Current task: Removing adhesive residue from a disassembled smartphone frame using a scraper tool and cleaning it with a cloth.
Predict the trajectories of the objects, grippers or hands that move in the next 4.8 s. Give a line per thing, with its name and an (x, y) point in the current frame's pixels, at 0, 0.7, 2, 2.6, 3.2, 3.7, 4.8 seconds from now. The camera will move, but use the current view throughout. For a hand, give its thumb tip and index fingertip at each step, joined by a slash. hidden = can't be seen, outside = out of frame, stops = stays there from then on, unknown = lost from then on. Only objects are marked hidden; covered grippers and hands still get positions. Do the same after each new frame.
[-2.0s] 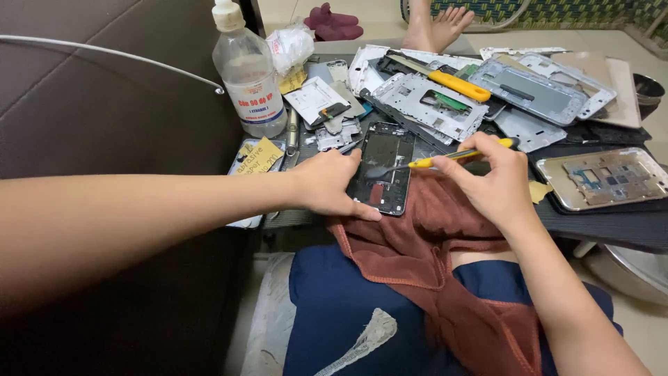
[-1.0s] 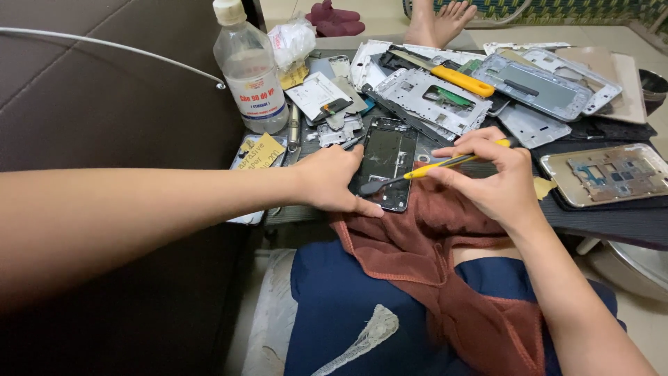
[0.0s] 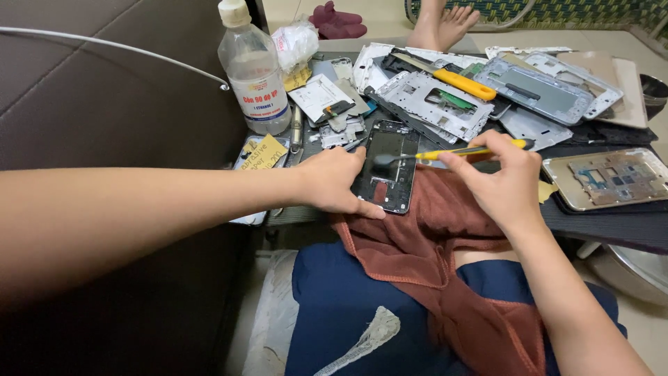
yellow and black toothbrush: (453, 154) (457, 152) (434, 160) (438, 161) (440, 162) (433, 168) (433, 166)
right hand: (440, 157)/(465, 156) (444, 159)/(468, 155) (433, 165)/(449, 160) (434, 163)/(454, 162) (429, 167)/(450, 163) (434, 148)/(452, 167) (433, 144)/(455, 168)

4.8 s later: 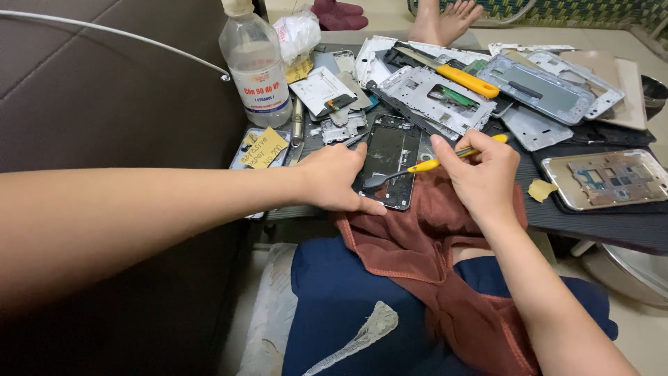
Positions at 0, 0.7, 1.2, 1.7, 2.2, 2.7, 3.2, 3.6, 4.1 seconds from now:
right hand: (434, 141)/(456, 165) (435, 144)/(455, 166) (441, 141)/(459, 164) (412, 165)/(442, 164) (417, 158)/(442, 162) (407, 170)/(433, 169) (402, 181)/(421, 169) (408, 169)/(424, 165) (407, 174)/(428, 166)

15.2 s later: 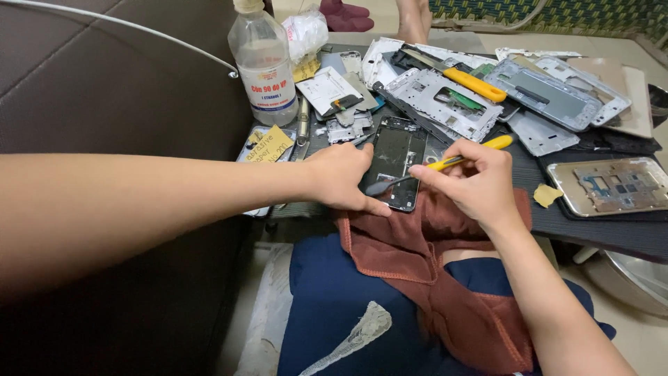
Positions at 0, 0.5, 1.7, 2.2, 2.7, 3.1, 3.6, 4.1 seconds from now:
right hand: (416, 173)/(439, 169) (421, 167)/(443, 166) (426, 163)/(449, 164) (425, 165)/(447, 164) (416, 173)/(441, 169) (416, 170)/(442, 168) (423, 166)/(447, 165) (417, 173)/(442, 172)

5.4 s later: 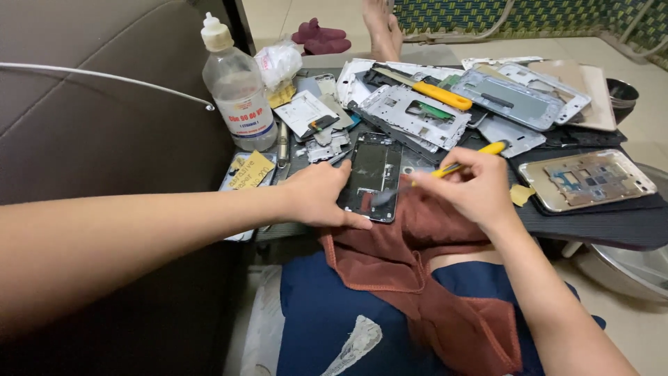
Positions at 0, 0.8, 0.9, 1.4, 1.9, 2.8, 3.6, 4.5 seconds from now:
yellow and black toothbrush: (443, 172) (470, 158) (475, 157) (483, 152) (484, 153) (491, 153) (507, 148) (501, 150)
black smartphone frame: (374, 178) (375, 176) (375, 177) (378, 175) (383, 180) (382, 186) (396, 182) (401, 200)
left hand: (374, 226)/(341, 167) (375, 229)/(342, 165) (388, 222)/(343, 166) (396, 212)/(349, 194) (359, 220)/(316, 191) (358, 230)/(330, 181) (371, 215)/(328, 199) (372, 237)/(349, 189)
right hand: (414, 181)/(437, 179) (461, 141)/(469, 158) (483, 129)/(480, 141) (485, 145)/(496, 137) (498, 146)/(502, 135) (491, 142)/(495, 123) (519, 141)/(536, 138) (513, 143)/(529, 139)

